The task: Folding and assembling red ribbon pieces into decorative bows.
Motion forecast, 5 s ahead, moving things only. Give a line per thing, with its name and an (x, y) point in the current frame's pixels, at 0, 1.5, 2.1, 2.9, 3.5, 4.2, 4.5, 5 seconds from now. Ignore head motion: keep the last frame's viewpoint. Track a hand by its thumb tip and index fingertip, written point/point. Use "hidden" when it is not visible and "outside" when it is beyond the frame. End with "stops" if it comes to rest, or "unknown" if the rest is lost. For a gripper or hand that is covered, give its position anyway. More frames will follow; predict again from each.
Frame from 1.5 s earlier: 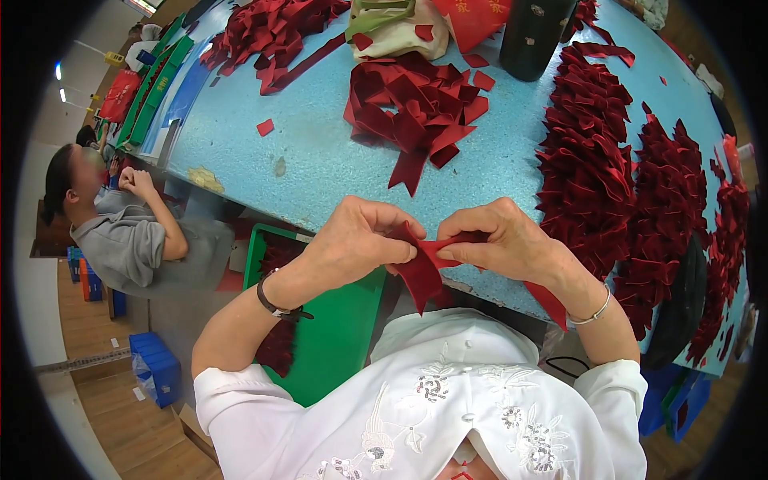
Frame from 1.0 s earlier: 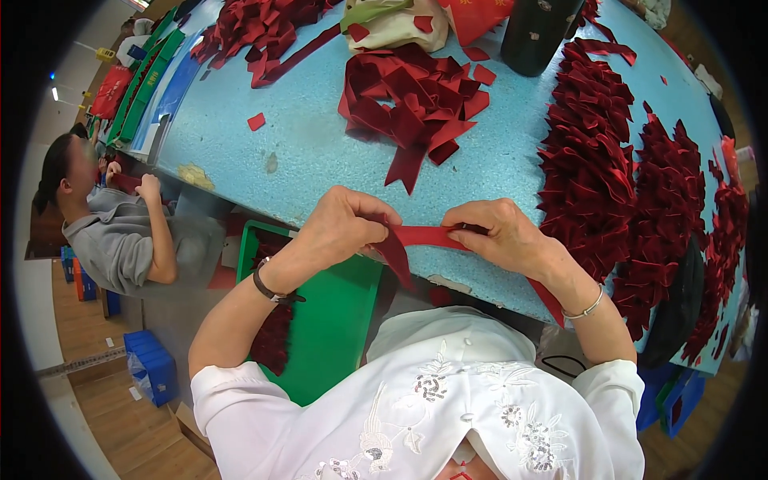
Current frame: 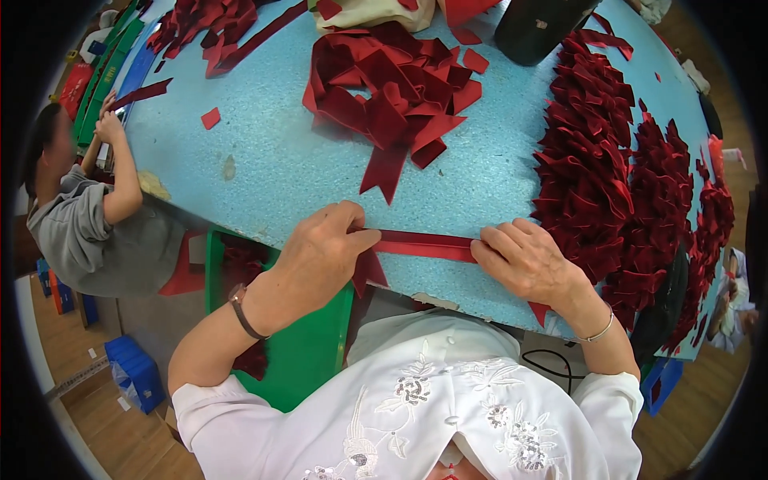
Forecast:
red velvet ribbon: (425, 245) (431, 271) (441, 262) (419, 259) (426, 275) (435, 285) (431, 284) (426, 290)
left hand: (350, 244)/(372, 237) (347, 259)/(375, 251) (363, 266)/(399, 256) (373, 259)/(404, 248) (380, 276)/(407, 268) (407, 288)/(429, 260) (410, 292)/(424, 265) (412, 296)/(423, 275)
right hand: (488, 256)/(481, 246) (484, 280)/(503, 276) (478, 268)/(487, 258) (439, 260)/(453, 247) (450, 276)/(461, 271) (454, 287)/(459, 284) (455, 287)/(458, 285) (454, 284)/(451, 281)

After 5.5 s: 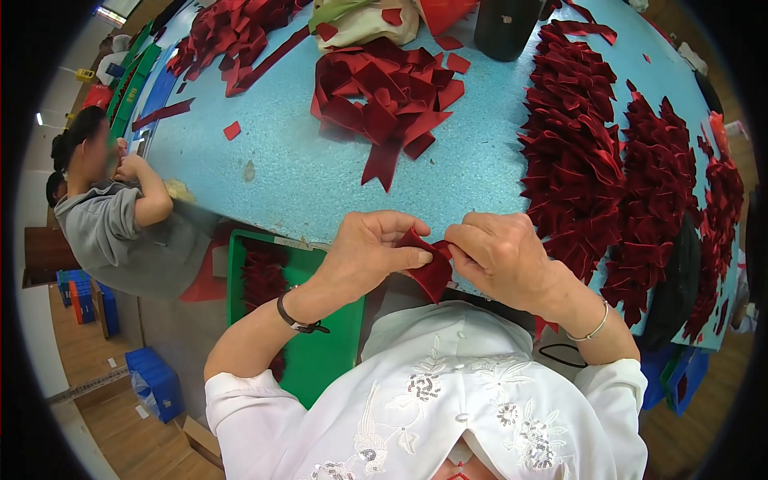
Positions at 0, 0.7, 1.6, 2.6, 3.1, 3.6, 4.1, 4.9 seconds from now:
red velvet ribbon: (434, 258) (426, 230) (473, 218) (574, 164) (553, 140) (551, 162) (529, 216) (432, 316)
left hand: (426, 259)/(430, 233) (437, 233)/(424, 208) (449, 206)/(436, 182) (562, 115)/(522, 50) (541, 94)/(495, 37) (557, 108)/(506, 53) (529, 195)/(491, 114) (406, 325)/(418, 242)
right hand: (456, 247)/(455, 241) (449, 241)/(449, 239) (471, 256)/(463, 230) (545, 247)/(533, 218) (480, 236)/(481, 227) (488, 209)/(488, 186) (476, 171)/(497, 134) (442, 273)/(432, 269)

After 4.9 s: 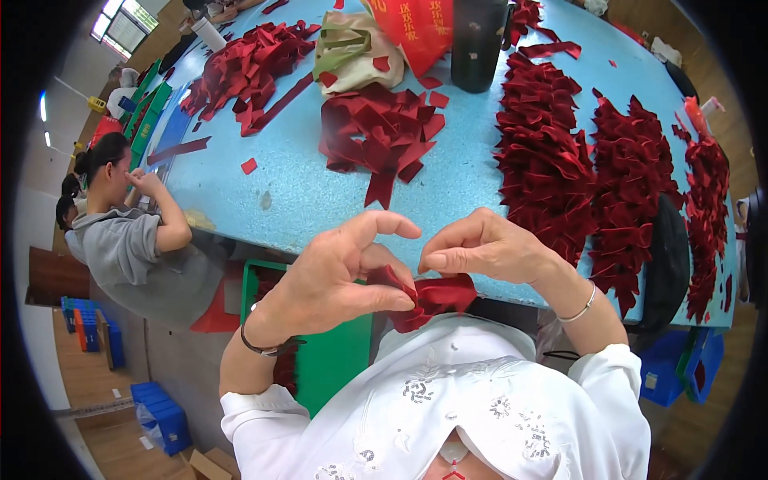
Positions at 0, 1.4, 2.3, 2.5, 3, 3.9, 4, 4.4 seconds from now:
red velvet ribbon: (426, 298) (425, 256) (428, 247) (426, 249) (427, 260) (424, 256) (421, 255) (413, 252)
left hand: (404, 303)/(408, 235) (420, 264)/(398, 201) (424, 252)/(400, 210) (419, 257)/(402, 216) (427, 269)/(411, 215) (412, 263)/(391, 212) (409, 263)/(388, 212) (400, 260)/(377, 209)
right hand: (430, 262)/(424, 264) (434, 268)/(433, 256) (447, 251)/(445, 243) (446, 252)/(441, 237) (447, 263)/(441, 254) (455, 257)/(455, 249) (452, 258)/(454, 251) (443, 250)/(446, 249)

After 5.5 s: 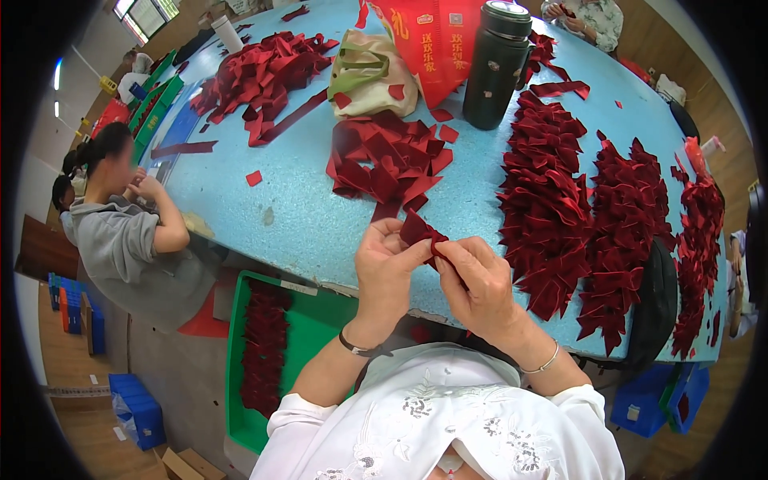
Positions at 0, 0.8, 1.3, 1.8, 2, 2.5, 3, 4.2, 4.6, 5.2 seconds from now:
red velvet ribbon: (427, 238) (457, 246) (480, 264) (488, 264) (497, 260) (495, 268) (496, 284) (494, 298) (492, 300) (495, 292)
left hand: (424, 241)/(402, 221) (449, 230)/(434, 211) (483, 249)/(459, 223) (494, 253)/(465, 222) (497, 263)/(471, 224) (487, 277)/(466, 240) (488, 293)/(475, 252) (489, 304)/(473, 260) (488, 302)/(471, 259) (486, 296)/(489, 265)
right hand: (444, 263)/(441, 247) (473, 292)/(470, 271) (498, 269)/(497, 252) (503, 268)/(503, 251) (511, 266)/(509, 251) (515, 272)/(515, 259) (511, 295)/(510, 279) (511, 302)/(514, 297) (506, 299)/(509, 295) (506, 295)/(494, 279)

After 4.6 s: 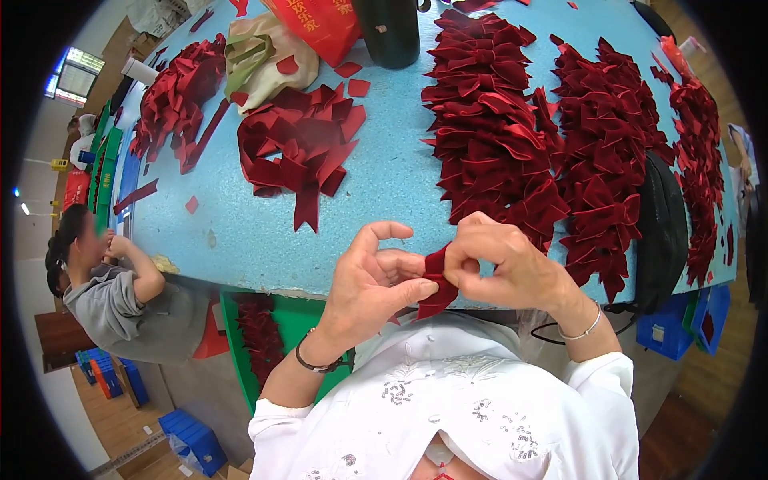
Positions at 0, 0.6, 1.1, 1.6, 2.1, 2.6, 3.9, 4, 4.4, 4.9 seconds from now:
red velvet ribbon: (437, 280) (434, 272) (432, 286) (421, 288) (425, 281) (432, 282) (456, 241) (460, 238) (437, 254) (433, 243)
left hand: (430, 285)/(404, 234) (421, 281)/(419, 241) (415, 293)/(409, 275) (405, 280)/(398, 283) (393, 263)/(389, 266) (402, 281)/(399, 270) (437, 276)/(434, 244) (438, 283)/(431, 246) (440, 270)/(438, 242) (431, 254)/(426, 232)
right hand: (456, 274)/(456, 270) (449, 273)/(433, 254) (444, 279)/(429, 267) (434, 287)/(420, 276) (440, 277)/(427, 266) (447, 280)/(433, 270) (461, 231)/(458, 225) (467, 226)/(463, 221) (449, 245)/(445, 238) (449, 252)/(443, 236)

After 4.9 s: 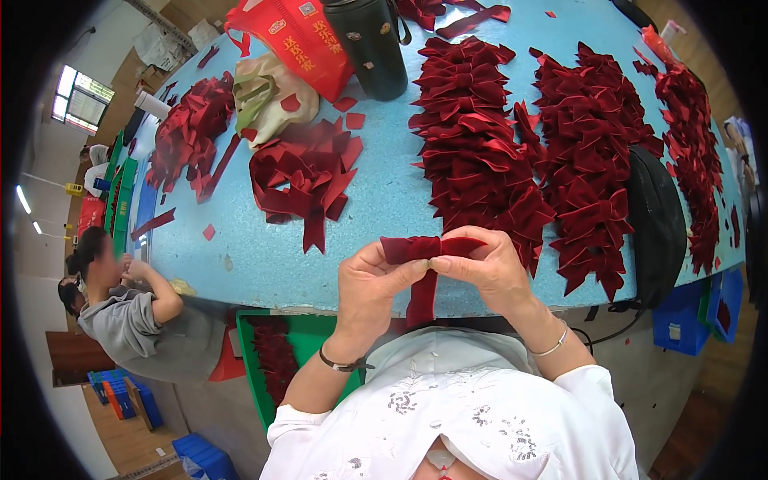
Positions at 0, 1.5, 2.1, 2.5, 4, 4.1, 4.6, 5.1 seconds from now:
left hand: (422, 264)/(417, 244) (424, 268)/(418, 252) (414, 263)/(413, 249) (415, 259)/(416, 247) (417, 250)/(420, 234) stops

